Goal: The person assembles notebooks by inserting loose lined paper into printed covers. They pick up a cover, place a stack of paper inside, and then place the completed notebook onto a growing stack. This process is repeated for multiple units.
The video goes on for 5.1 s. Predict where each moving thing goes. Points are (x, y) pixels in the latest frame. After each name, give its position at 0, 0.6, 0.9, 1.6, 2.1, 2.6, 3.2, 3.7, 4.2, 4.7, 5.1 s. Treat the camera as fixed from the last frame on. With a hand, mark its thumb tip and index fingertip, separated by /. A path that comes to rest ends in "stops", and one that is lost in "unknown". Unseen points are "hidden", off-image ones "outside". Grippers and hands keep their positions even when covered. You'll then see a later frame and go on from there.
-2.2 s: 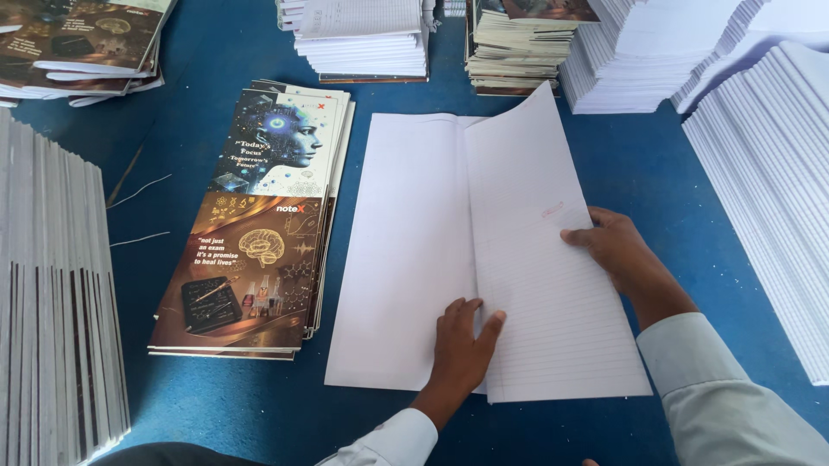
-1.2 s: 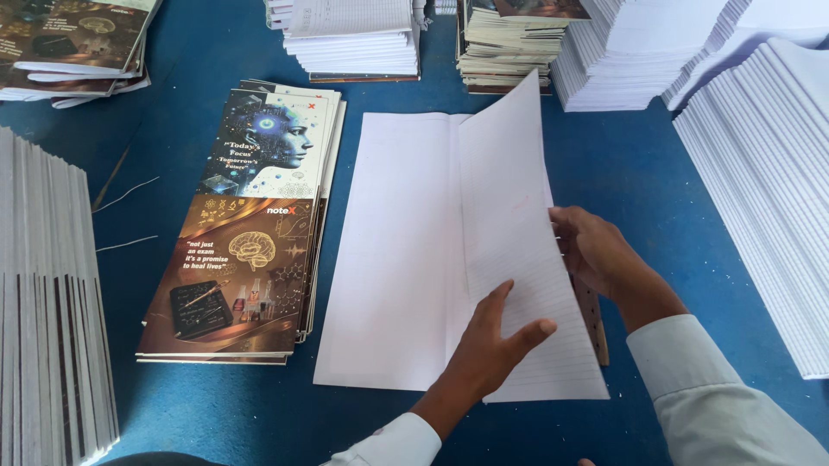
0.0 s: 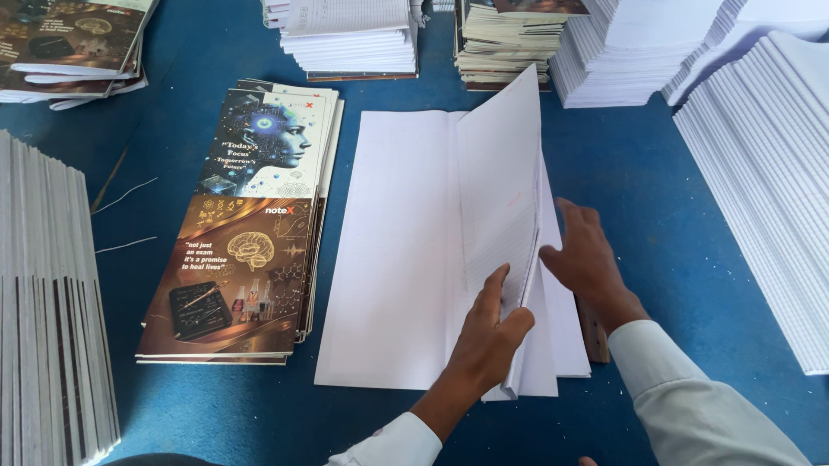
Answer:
folded stack of lined paper: (503, 233) (510, 239) (512, 250) (510, 253) (512, 250) (507, 246) (504, 248) (502, 249) (505, 249) (508, 250) (519, 249)
white printed index sheet: (399, 246) (399, 246) (399, 246) (399, 246) (399, 246) (399, 246) (399, 246) (388, 252) (399, 255) (430, 245) (468, 238)
left hand: (530, 315)/(503, 270) (546, 318)/(513, 272) (570, 330)/(560, 288) (513, 301)/(483, 278) (479, 305)/(439, 276) (474, 311)/(438, 280) (407, 281)/(391, 266) (369, 317)/(317, 296) (372, 276)/(374, 272) (434, 276)/(435, 260) (475, 282)/(465, 258)
right hand: (545, 249)/(564, 199) (538, 241)/(554, 223) (549, 267)/(550, 271) (540, 254)/(547, 268) (537, 243)/(545, 247) (532, 245)/(539, 236) (532, 242)/(537, 245) (524, 265)/(546, 251) (527, 266)/(546, 250) (532, 255)/(549, 245) (533, 256)/(549, 244)

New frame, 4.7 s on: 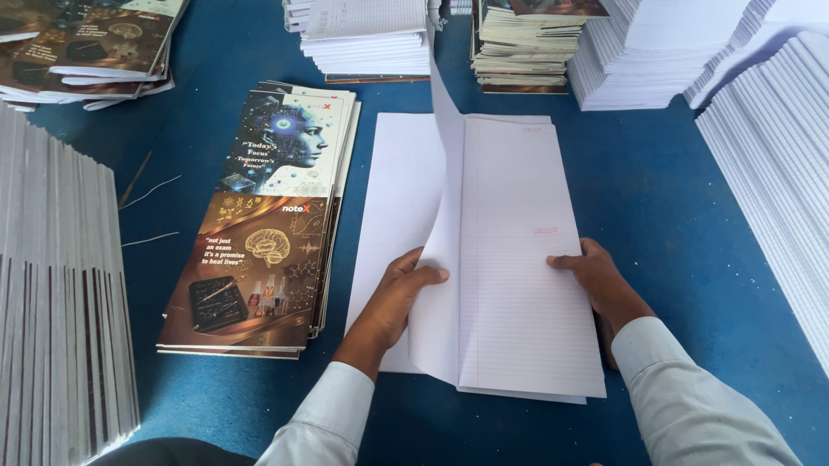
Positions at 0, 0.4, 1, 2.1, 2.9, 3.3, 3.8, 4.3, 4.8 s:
folded stack of lined paper: (523, 251) (534, 250) (556, 244) (546, 252) (531, 251) (518, 247) (510, 237) (511, 250) (512, 257)
white printed index sheet: (443, 239) (478, 236) (512, 241) (525, 241) (521, 245) (511, 241) (507, 232) (506, 247) (507, 254)
left hand: (447, 274)/(449, 258) (489, 280)/(480, 257) (556, 311)/(554, 298) (593, 309)/(562, 299) (468, 266)/(472, 268) (477, 279)/(475, 269) (473, 264)/(480, 262) (472, 285)/(471, 277) (471, 296)/(471, 284)
right hand: (547, 256)/(565, 246) (548, 257)/(565, 245) (569, 242)/(565, 249) (564, 252)/(560, 253) (563, 251)/(554, 259) (555, 244)/(551, 255) (558, 228)/(537, 245) (545, 249)/(548, 263) (543, 247)/(541, 267)

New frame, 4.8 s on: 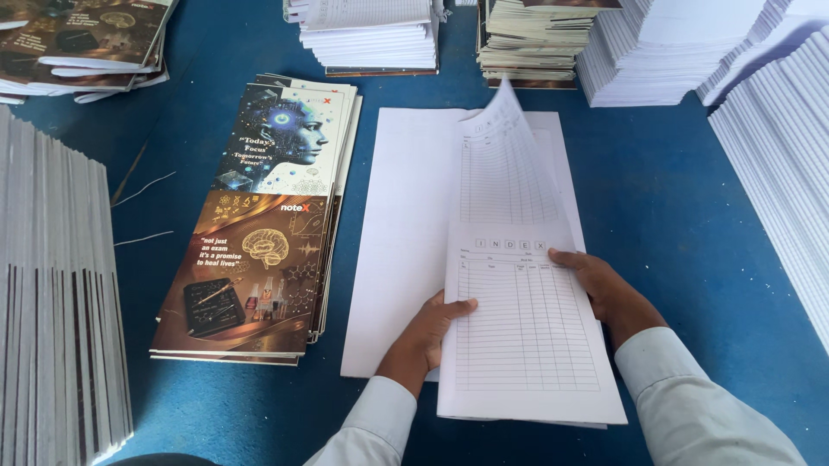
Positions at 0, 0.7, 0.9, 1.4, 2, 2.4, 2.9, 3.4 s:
left hand: (476, 303)/(475, 289) (470, 304)/(468, 292) (475, 303)/(473, 290) (423, 200)/(428, 198) (358, 76)/(339, 54) (357, 65)/(351, 55) (349, 78)/(351, 86) (319, 273)/(264, 234)
right hand: (551, 252)/(547, 272) (536, 276)/(535, 280) (548, 270)/(550, 266) (553, 277)/(543, 269) (576, 283)/(555, 277) (583, 282)/(564, 280) (564, 283)/(552, 276) (565, 272)/(558, 260)

